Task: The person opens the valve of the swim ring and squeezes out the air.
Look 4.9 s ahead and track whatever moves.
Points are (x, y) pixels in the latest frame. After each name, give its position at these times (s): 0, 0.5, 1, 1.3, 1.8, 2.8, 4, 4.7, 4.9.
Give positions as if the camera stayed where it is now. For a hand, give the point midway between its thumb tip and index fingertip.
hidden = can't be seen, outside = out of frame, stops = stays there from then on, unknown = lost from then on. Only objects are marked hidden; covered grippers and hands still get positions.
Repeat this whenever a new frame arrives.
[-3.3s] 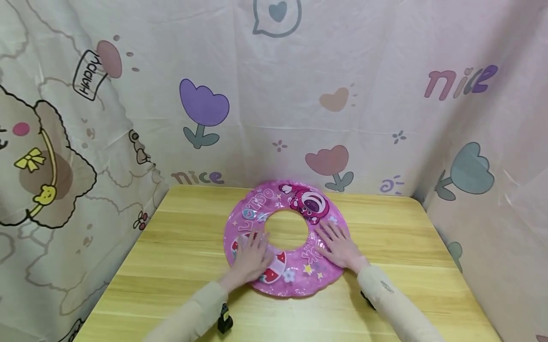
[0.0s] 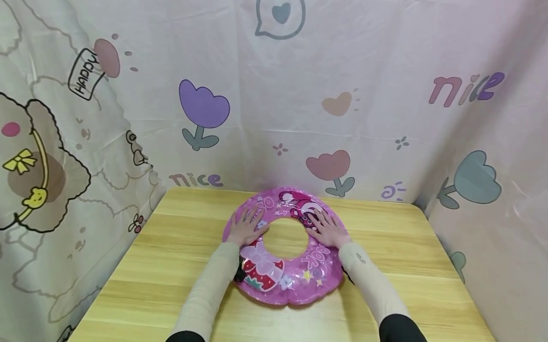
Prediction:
left hand: (259, 220) (259, 219) (259, 219) (259, 218) (266, 214) (261, 212) (255, 244) (261, 253) (263, 258)

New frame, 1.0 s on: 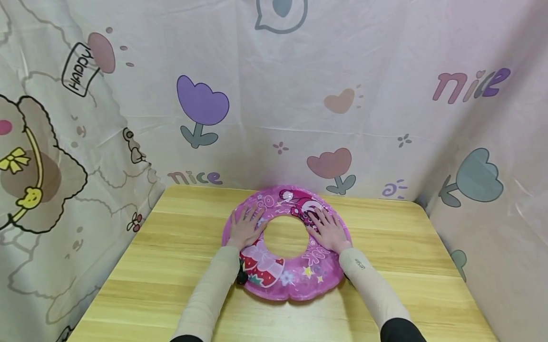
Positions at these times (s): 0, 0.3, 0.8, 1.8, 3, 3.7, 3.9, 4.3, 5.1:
left hand: (259, 217) (259, 217) (266, 213) (262, 210) (255, 243) (262, 252) (264, 257) (264, 258) unknown
right hand: (304, 222) (304, 222) (303, 220) (299, 215) (307, 244) (308, 250) (307, 253) (306, 256) unknown

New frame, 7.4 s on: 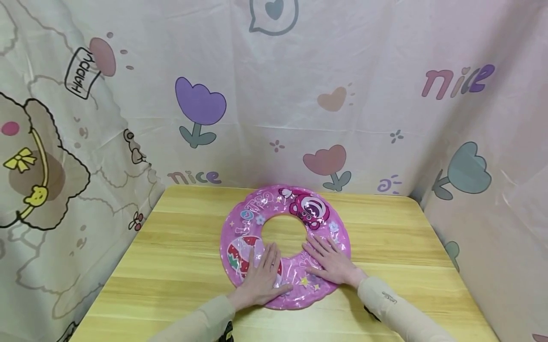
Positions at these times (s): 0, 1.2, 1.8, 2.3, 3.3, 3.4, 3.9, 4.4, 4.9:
left hand: (280, 270) (250, 223) (256, 216) (257, 222) (265, 208) stops
right hand: (301, 260) (312, 228) (306, 221) (310, 221) (299, 211) stops

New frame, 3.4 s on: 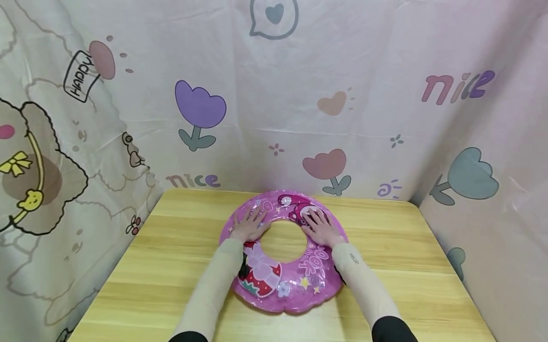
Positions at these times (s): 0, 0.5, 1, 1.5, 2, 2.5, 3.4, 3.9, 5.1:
left hand: (262, 218) (262, 217) (260, 217) (259, 217) (258, 217) (259, 217) (254, 244) stops

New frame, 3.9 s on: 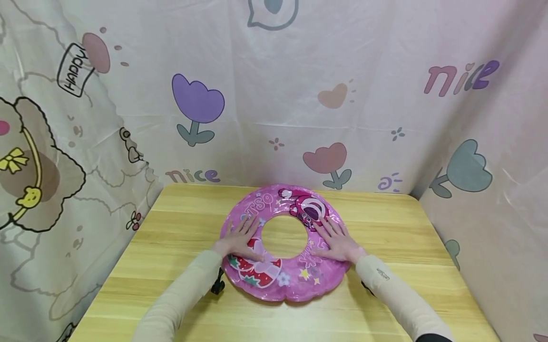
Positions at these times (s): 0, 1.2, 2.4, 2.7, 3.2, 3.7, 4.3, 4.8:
right hand: (310, 240) (307, 242) (310, 253) (310, 253) (301, 221) (292, 215) stops

